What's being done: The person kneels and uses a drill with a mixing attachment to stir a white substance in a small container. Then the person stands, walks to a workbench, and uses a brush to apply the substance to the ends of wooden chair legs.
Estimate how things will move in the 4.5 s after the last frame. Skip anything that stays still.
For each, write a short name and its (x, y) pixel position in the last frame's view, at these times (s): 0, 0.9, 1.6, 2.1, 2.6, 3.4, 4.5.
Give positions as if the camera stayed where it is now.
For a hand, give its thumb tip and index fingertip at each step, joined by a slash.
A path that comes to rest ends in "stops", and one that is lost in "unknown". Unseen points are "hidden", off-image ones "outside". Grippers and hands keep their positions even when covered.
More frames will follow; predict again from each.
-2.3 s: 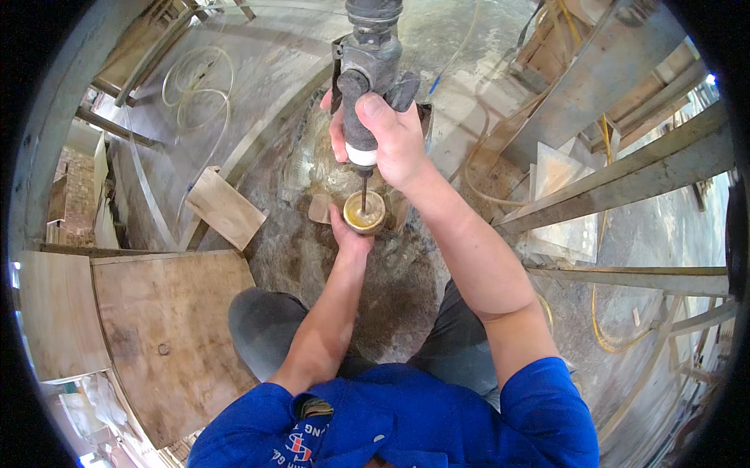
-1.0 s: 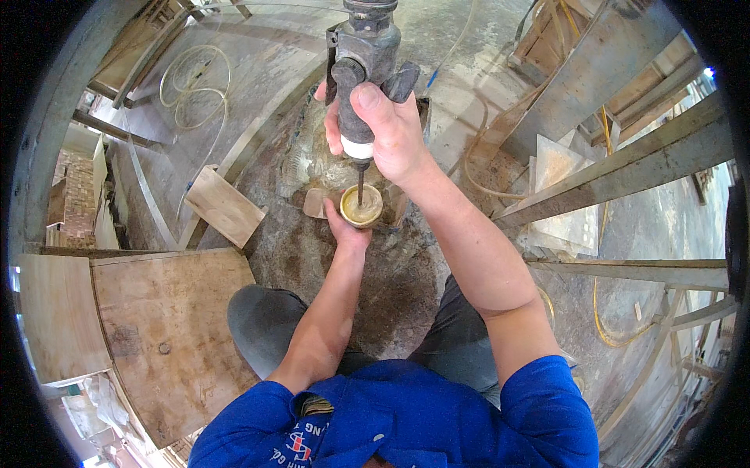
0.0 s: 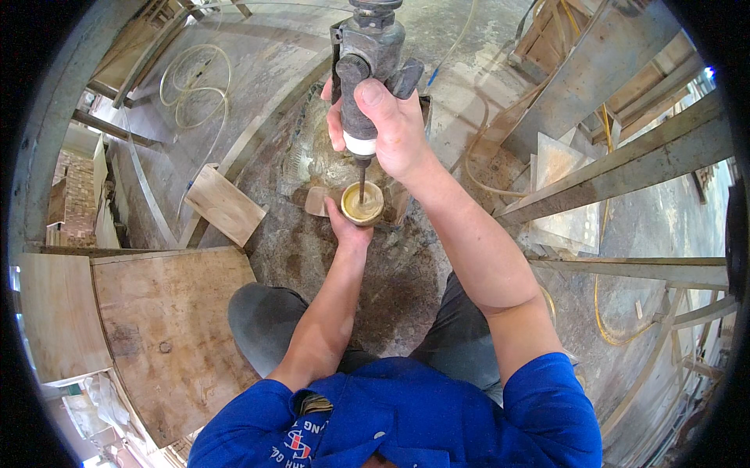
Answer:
gray pneumatic drill with mixing rod: (366, 74) (365, 75) (362, 74) (366, 74) (367, 69) (374, 71) (413, 76)
small round mixing container: (362, 204) (362, 204) (362, 204) (364, 204) (366, 206) hidden (375, 196)
right hand: (358, 77)/(326, 90) (354, 85)/(327, 93) (349, 87)/(326, 93) (349, 85)/(328, 93) (360, 71)/(339, 97) (378, 71)/(341, 89) (459, 54)/(384, 78)

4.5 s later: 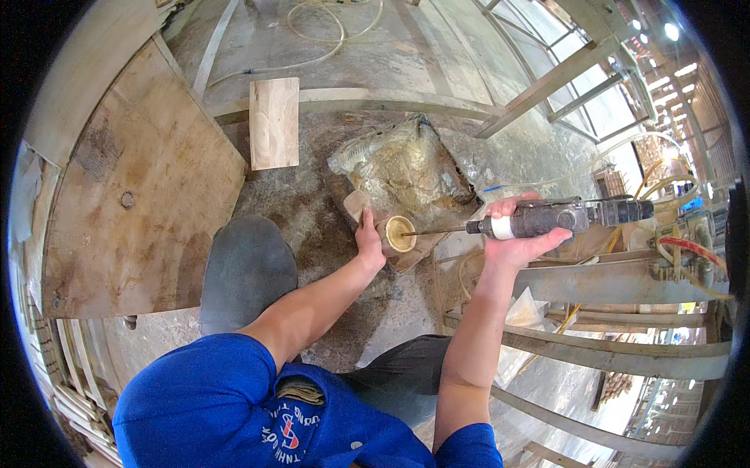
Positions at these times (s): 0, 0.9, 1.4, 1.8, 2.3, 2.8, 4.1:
gray pneumatic drill with mixing rod: (541, 219) (544, 219) (544, 218) (545, 218) (550, 222) (553, 227) (555, 230)
right hand: (574, 238)/(523, 199) (576, 236)/(528, 198) (578, 234)/(528, 199) (577, 234)/(527, 201) (583, 237)/(533, 202) (585, 245)/(536, 205) (588, 251)/(543, 206)

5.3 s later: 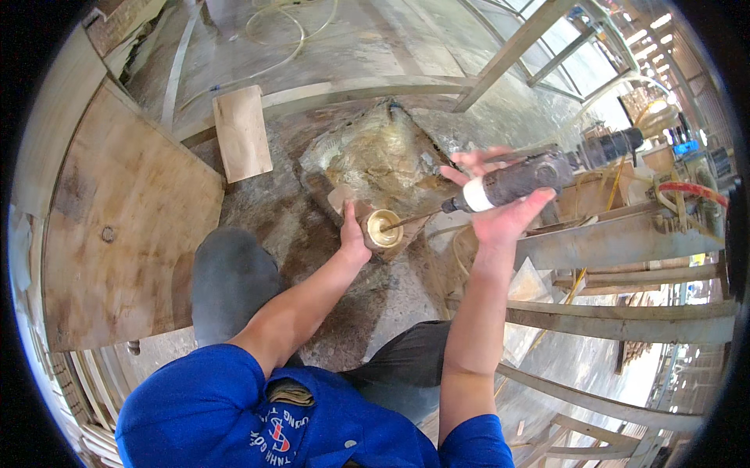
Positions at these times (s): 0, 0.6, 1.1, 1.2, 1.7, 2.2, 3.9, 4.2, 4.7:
gray pneumatic drill with mixing rod: (523, 178) (524, 174) (527, 185) (526, 177) (532, 187) (533, 189) (531, 201) (532, 200) (520, 187)
right hand: (562, 193)/(492, 144) (540, 178)/(494, 163) (552, 190)/(501, 170) (552, 184)/(499, 163) (563, 200)/(501, 163) (559, 199)/(503, 174) (545, 210)/(527, 169) (533, 204)/(507, 173) (524, 181)/(492, 166)

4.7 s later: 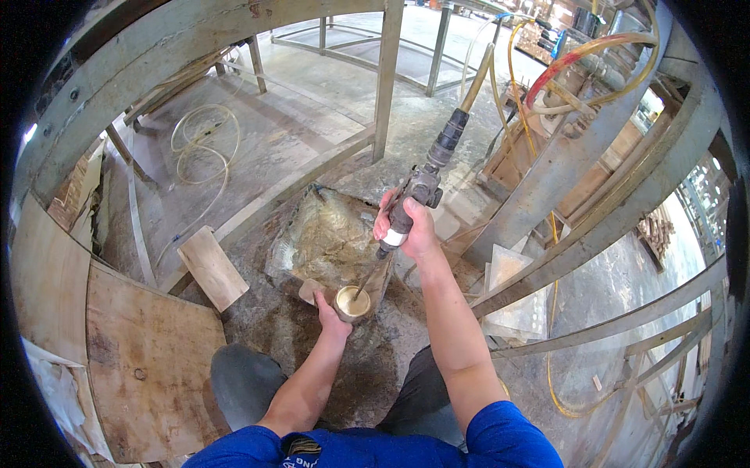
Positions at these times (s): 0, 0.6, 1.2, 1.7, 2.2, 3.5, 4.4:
gray pneumatic drill with mixing rod: (412, 202) (418, 198) (396, 192) (409, 197) (395, 196) (403, 197) hidden
small round mixing container: (352, 304) (345, 297) (339, 297) (340, 291) (339, 295) stops
right hand: (410, 197)/(383, 201) (435, 187)/(387, 196) (411, 177)/(367, 193) (424, 184)/(378, 196) (403, 188)/(367, 202) (413, 185)/(376, 200) unknown

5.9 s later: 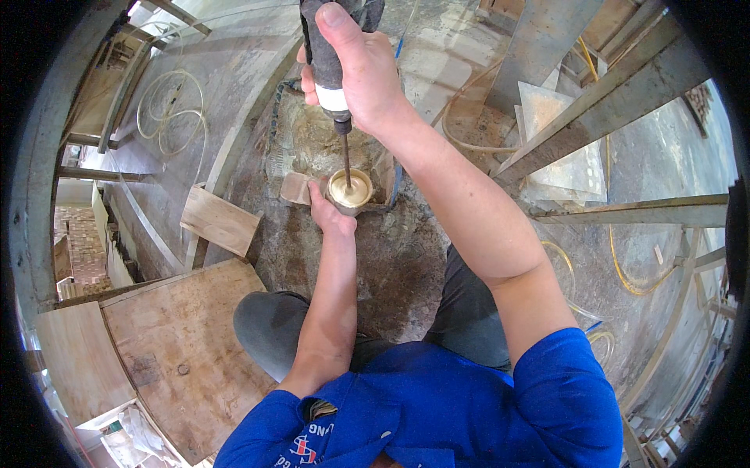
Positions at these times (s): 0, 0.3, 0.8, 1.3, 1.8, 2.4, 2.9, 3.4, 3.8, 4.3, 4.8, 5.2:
small round mixing container: (349, 191) (350, 191) (349, 193) (351, 193) (347, 193) (357, 195) (361, 195) stops
left hand: (308, 182)/(324, 175) (309, 182)/(326, 176) (309, 184)/(326, 177) (310, 184)/(328, 180) (308, 184)/(324, 181) (321, 187)/(337, 185) (331, 186)/(352, 178) stops
right hand: (322, 11)/(309, 57) (319, 12)/(306, 61) (313, 14)/(298, 60) (318, 16)/(298, 58) (312, 17)/(300, 63) (310, 20)/(304, 65) (306, 24)/(307, 70) (307, 19)/(307, 62) (317, 16)/(314, 62) (323, 14)/(312, 57) (322, 14)/(311, 58) (315, 17)/(310, 64)

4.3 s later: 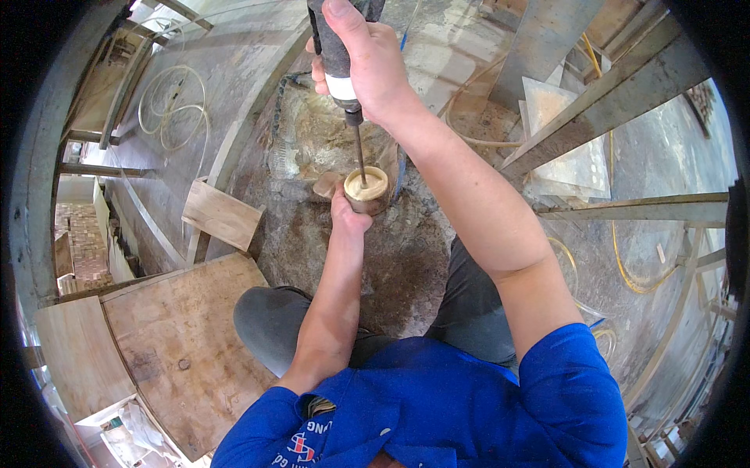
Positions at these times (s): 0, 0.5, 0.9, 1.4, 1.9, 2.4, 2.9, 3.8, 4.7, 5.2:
small round mixing container: (366, 188) (365, 188) (367, 188) (350, 186) (335, 183) (333, 182) (334, 183) (337, 182) stops
left hand: (339, 179)/(360, 169) (337, 180)/(360, 170) (335, 180)/(359, 171) (307, 185)/(336, 165) (287, 191)/(312, 166) (282, 187)/(306, 167) (283, 186)/(306, 167) (284, 183)/(306, 166) (285, 181)/(306, 166) (289, 179)/(311, 166)
right hand: (329, 4)/(316, 48) (327, 4)/(315, 49) (320, 7)/(314, 55) outside/(313, 48) outside/(305, 39) outside/(301, 41) outside/(303, 31) outside/(307, 35) outside/(306, 42) outside/(307, 40)

